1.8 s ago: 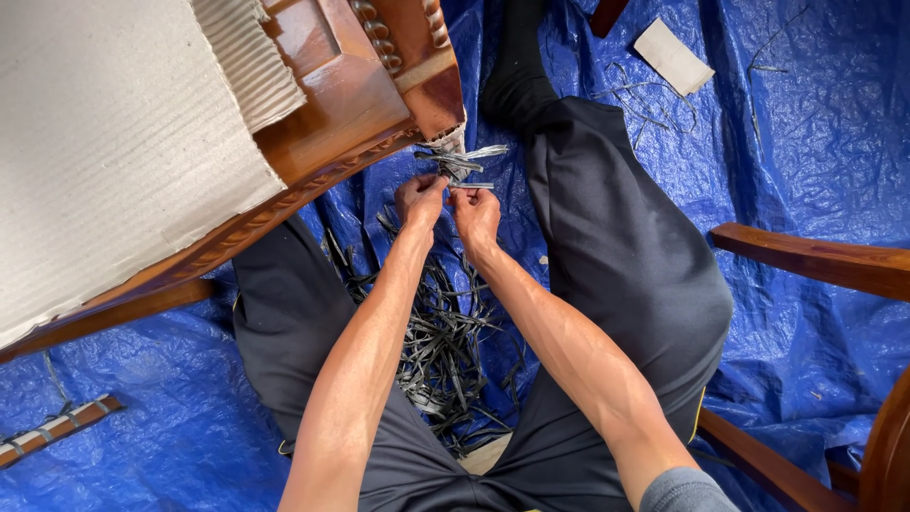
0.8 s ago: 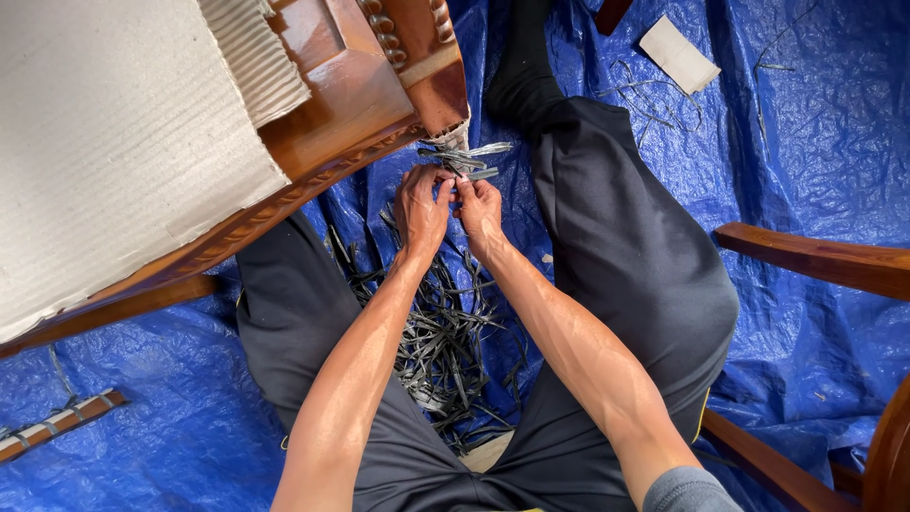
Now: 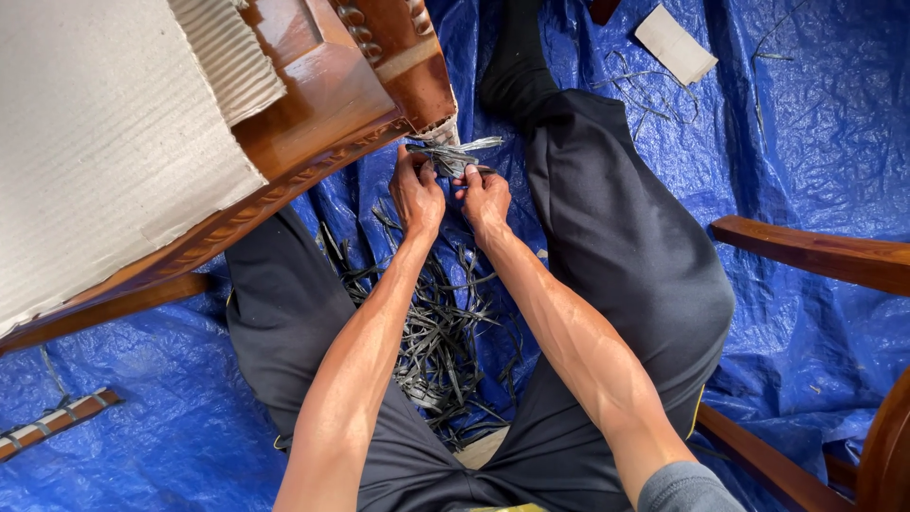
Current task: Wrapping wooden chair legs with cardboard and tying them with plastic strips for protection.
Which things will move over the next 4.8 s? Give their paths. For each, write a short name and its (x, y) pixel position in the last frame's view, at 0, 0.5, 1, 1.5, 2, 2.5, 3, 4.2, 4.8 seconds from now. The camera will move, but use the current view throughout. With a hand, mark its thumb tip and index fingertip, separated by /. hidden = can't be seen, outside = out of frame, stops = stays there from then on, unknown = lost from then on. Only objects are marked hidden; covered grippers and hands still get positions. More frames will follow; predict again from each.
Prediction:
grey plastic strip: (451, 171) (431, 165) (431, 165) (431, 165) (431, 165) (431, 165) (431, 165) (431, 165) hidden
grey plastic strip: hidden hidden hidden (437, 275) (440, 265) (450, 267) (471, 261) (425, 184) (466, 136)
left hand: (429, 163)/(424, 158) (386, 228)/(378, 218) (413, 289)/(407, 277) (424, 302)/(410, 276) (437, 302)/(428, 285) (432, 300)/(428, 292) (427, 302)/(423, 296) (352, 191)/(366, 189) (419, 149)/(424, 136)
right hand: (468, 164)/(456, 180) (476, 191)/(481, 195) (492, 222)/(506, 211) (447, 247)/(450, 249) (445, 242)/(448, 245) (465, 226)/(462, 228) (506, 204)/(501, 208) (476, 193)/(468, 207) (475, 131)/(466, 122)

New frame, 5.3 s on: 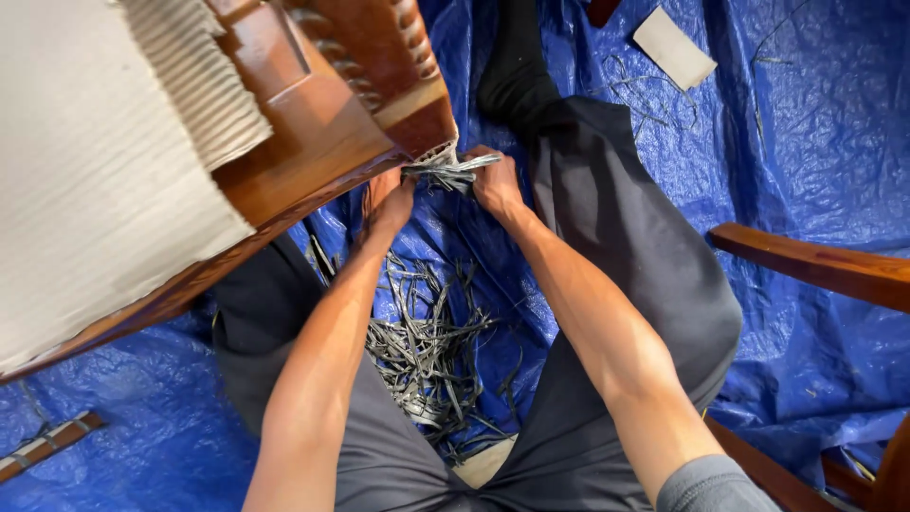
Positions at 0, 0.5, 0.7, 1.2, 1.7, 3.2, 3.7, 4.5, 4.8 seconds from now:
grey plastic strip: (444, 182) (445, 179) (450, 181) (433, 183) (424, 184) (427, 201) (427, 193) (431, 192) (423, 198)
left hand: (412, 172)/(407, 149) (414, 177)/(416, 178) (413, 179)/(416, 182) (411, 184)/(416, 186) (419, 199)/(420, 202) (417, 203)/(428, 209) (426, 195)/(436, 203) (433, 212)/(443, 214) (436, 219)/(446, 220)
right hand: (465, 162)/(461, 160) (468, 170)/(471, 168) (466, 177)/(466, 182) (453, 198)/(451, 201) (433, 222)/(435, 216) (436, 223)/(431, 214) (428, 231)/(422, 219) (440, 192)/(441, 185) (444, 199)/(439, 189)

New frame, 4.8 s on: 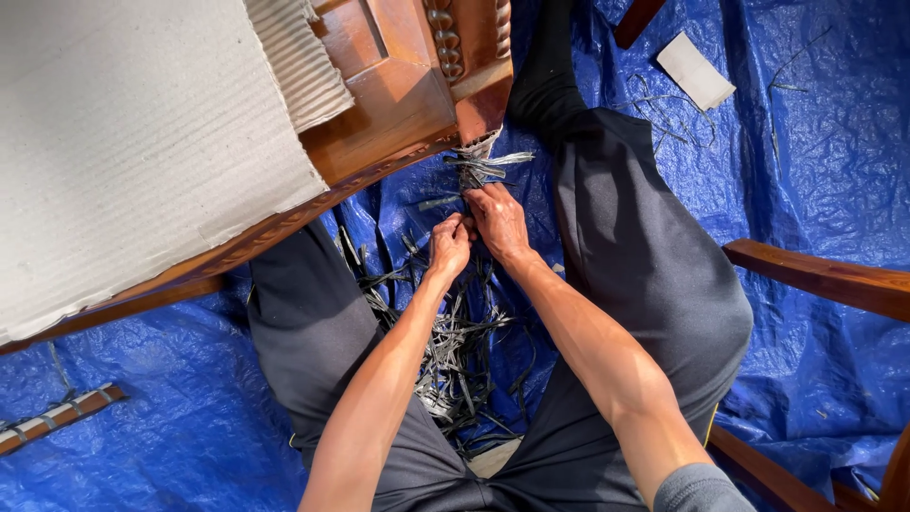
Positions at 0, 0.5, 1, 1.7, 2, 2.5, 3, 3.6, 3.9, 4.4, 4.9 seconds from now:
grey plastic strip: (452, 201) (463, 198) (467, 190) (475, 189) (465, 185) (462, 183) (460, 181) (456, 190) (456, 194) stops
left hand: (462, 222)/(472, 224) (464, 217)/(465, 227) (459, 196)/(468, 183) (471, 188)/(465, 200) (444, 177)/(443, 185) (420, 171)/(419, 174) (445, 174)/(439, 171) (455, 182)/(448, 180) (458, 183)/(459, 195) stops
right hand: (473, 202)/(470, 193) (472, 220)/(462, 194) (474, 211)/(466, 196) (474, 202)/(478, 195) (479, 190)/(485, 193) (494, 185)/(497, 194) (474, 185)/(479, 184) (467, 193)/(462, 200) (458, 200)/(451, 205) (456, 199)/(450, 206) (469, 192)/(463, 195)

